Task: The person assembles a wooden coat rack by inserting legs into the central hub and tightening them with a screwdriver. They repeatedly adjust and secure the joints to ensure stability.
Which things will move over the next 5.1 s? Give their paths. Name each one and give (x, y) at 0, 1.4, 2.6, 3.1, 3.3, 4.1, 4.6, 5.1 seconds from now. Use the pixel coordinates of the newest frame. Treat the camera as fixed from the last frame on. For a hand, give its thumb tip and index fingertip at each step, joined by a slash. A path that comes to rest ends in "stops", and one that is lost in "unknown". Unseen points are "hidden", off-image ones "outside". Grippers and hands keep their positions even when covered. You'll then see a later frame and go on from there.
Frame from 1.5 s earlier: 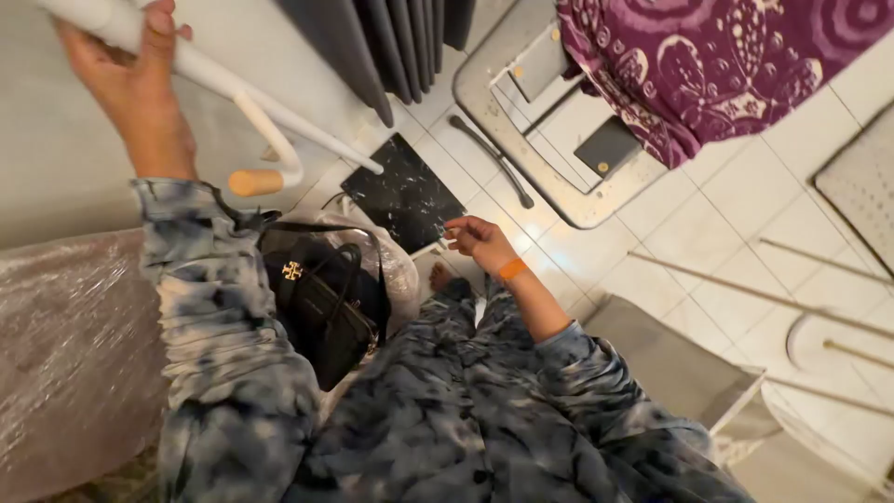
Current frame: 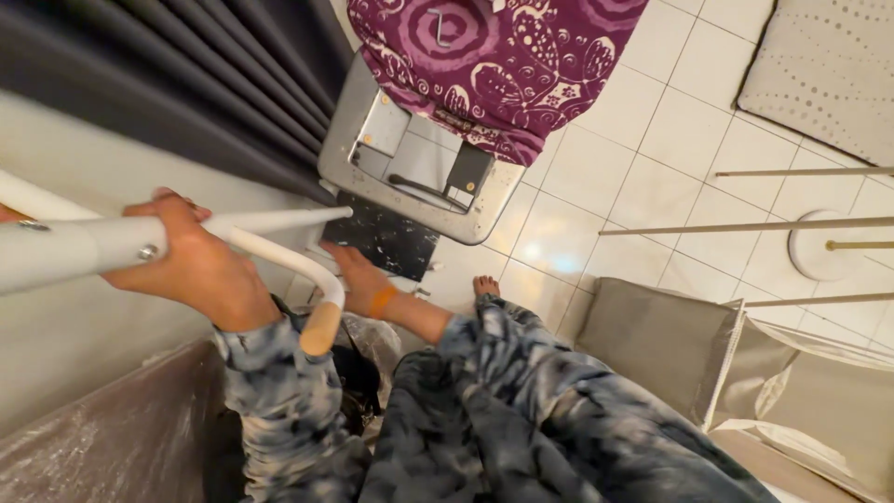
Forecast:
white coat stand with black marble base: (210, 228) (487, 335) (796, 85) outside outside outside outside outside
left hand: (164, 194)/(159, 204) (543, 325)/(456, 339) outside outside outside outside outside outside
right hand: (320, 292)/(323, 244) (475, 355)/(483, 334) (720, 134)/(702, 122) (848, 53)/(872, 30) (873, 9)/outside outside outside outside

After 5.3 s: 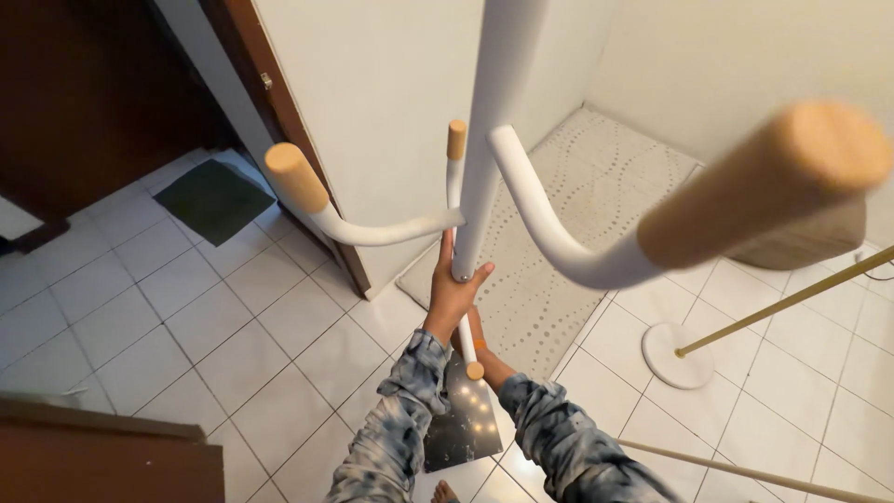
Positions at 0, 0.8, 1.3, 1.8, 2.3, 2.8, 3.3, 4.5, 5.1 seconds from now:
white coat stand with black marble base: (462, 272) (451, 260) (427, 257) outside stops
left hand: (493, 267)/(447, 216) (478, 256)/(439, 206) (453, 252)/(424, 219) (420, 418)/(402, 408) outside unknown
right hand: (446, 307)/(448, 296) (448, 303)/(447, 289) (454, 322)/(452, 306) (471, 414)/(453, 408) outside outside unknown

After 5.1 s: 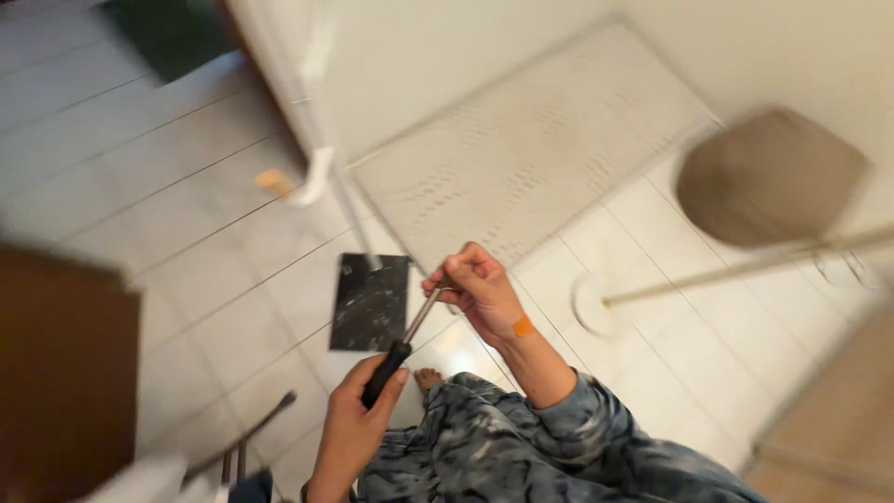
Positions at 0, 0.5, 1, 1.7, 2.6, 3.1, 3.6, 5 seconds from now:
black-handled screwdriver: (402, 347) (507, 324) (618, 408) outside outside outside outside outside
left hand: (404, 375)/(397, 363) (485, 345)/(494, 319) (594, 415)/(608, 399) outside outside outside outside outside
right hand: (455, 262)/(457, 270) (618, 313)/(605, 311) (741, 459)/(723, 443) outside outside outside outside outside

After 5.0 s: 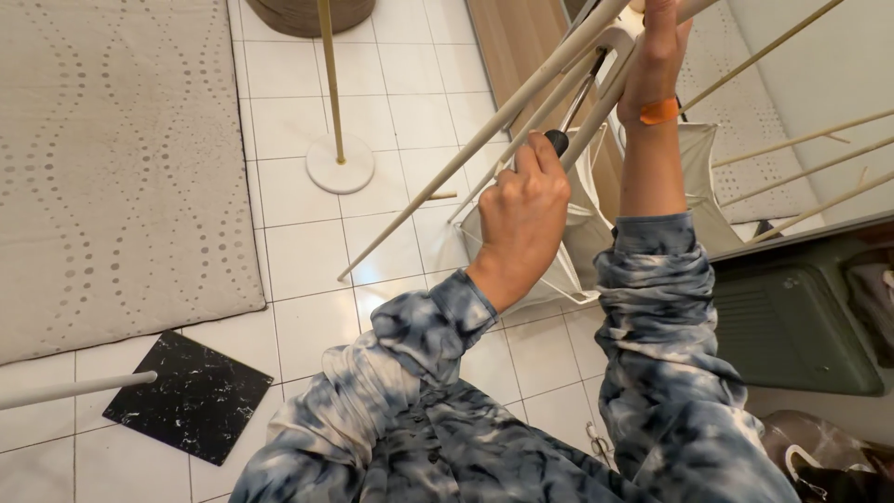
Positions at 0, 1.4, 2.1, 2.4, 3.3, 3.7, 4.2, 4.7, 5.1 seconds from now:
black-handled screwdriver: (560, 134) (569, 135) (543, 129) (554, 123) (536, 138) (545, 133) (581, 151) (577, 131) (564, 137)
wooden tripod coat rack: (619, 31) (628, 34) (614, 25) (616, 31) (584, 59) (599, 63) (613, 61) (610, 51) (605, 47)
left hand: (535, 170)/(527, 135) (551, 172)/(534, 154) (524, 160)/(506, 139) (542, 169)/(533, 154) (512, 114)/(511, 86) (526, 117)/(510, 113) (542, 118)/(525, 113) (541, 113)/(525, 105) (534, 116)/(521, 105)
right hand: outside outside outside (620, 86)/(647, 54) (547, 146)/(513, 147) (515, 136)/(529, 165) (562, 167)/(563, 185) (578, 139)/(556, 136) (544, 169)/(585, 145)

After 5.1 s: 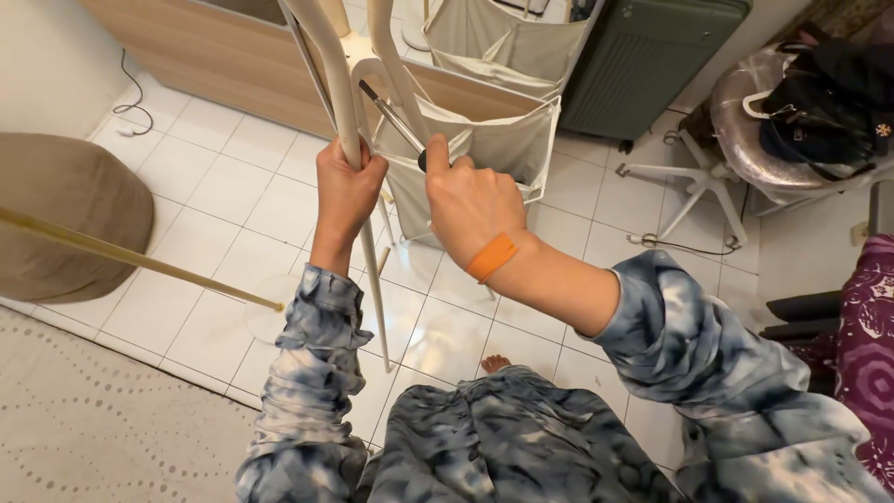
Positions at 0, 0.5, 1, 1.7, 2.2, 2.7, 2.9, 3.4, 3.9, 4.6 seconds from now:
black-handled screwdriver: (423, 154) (421, 161) (386, 186) (363, 167) (361, 171) (369, 184) (363, 182) (478, 266) (552, 221) (506, 144)
wooden tripod coat rack: (359, 53) (349, 59) (335, 68) (335, 68) (316, 63) (305, 70) (297, 70) (306, 86) stops
beige fabric laundry hamper: (482, 154) (482, 154) (482, 154) (482, 154) (482, 154) (482, 154) (482, 154) (482, 154) (480, 128) (515, 119)
left hand: (381, 155)/(364, 162) (269, 73)/(330, 47) (287, 131)/(286, 104) (403, 219)/(363, 191) (376, 202)/(359, 206) (405, 218)/(378, 225) (358, 232)/(405, 219) (531, 288)/(521, 287) (572, 241)/(570, 236) (513, 157)/(505, 145)
right hand: (442, 190)/(443, 139) (442, 178)/(429, 167) (404, 221)/(392, 180) (406, 148)/(387, 83) (312, 58)/(289, 45) (297, 65)/(271, 42) (288, 68)/(261, 52) (378, 106)/(365, 69) (530, 175)/(546, 168) (601, 171)/(600, 154)

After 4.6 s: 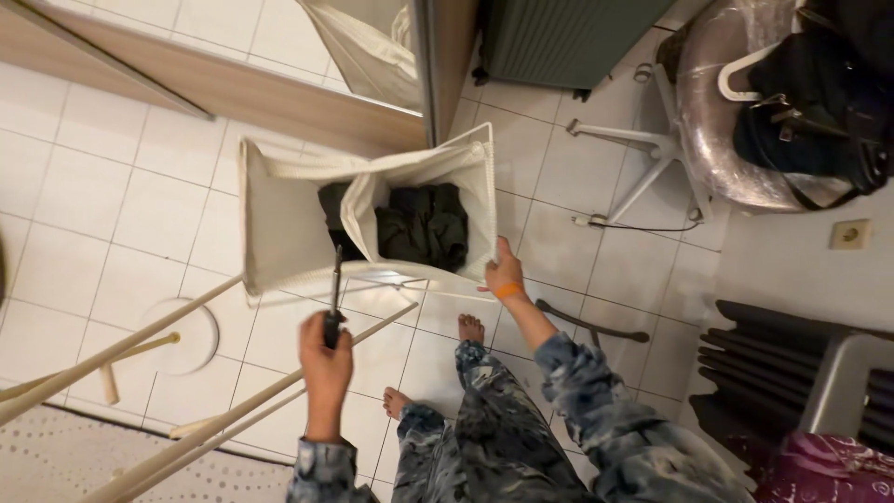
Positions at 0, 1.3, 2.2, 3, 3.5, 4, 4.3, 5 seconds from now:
black-handled screwdriver: (334, 312) (513, 73) (469, 233) outside outside outside outside outside
wooden tripod coat rack: (126, 440) (126, 440) (126, 440) (126, 440) outside outside outside outside
beige fabric laundry hamper: (370, 217) (577, 105) (551, 110) outside stops
left hand: (345, 331)/(333, 314) (505, 95)/(506, 78) (483, 248)/(470, 245) outside outside outside outside outside
right hand: (491, 264)/(491, 237) (649, 169)/(657, 145) (646, 136)/(674, 109) outside outside outside outside outside

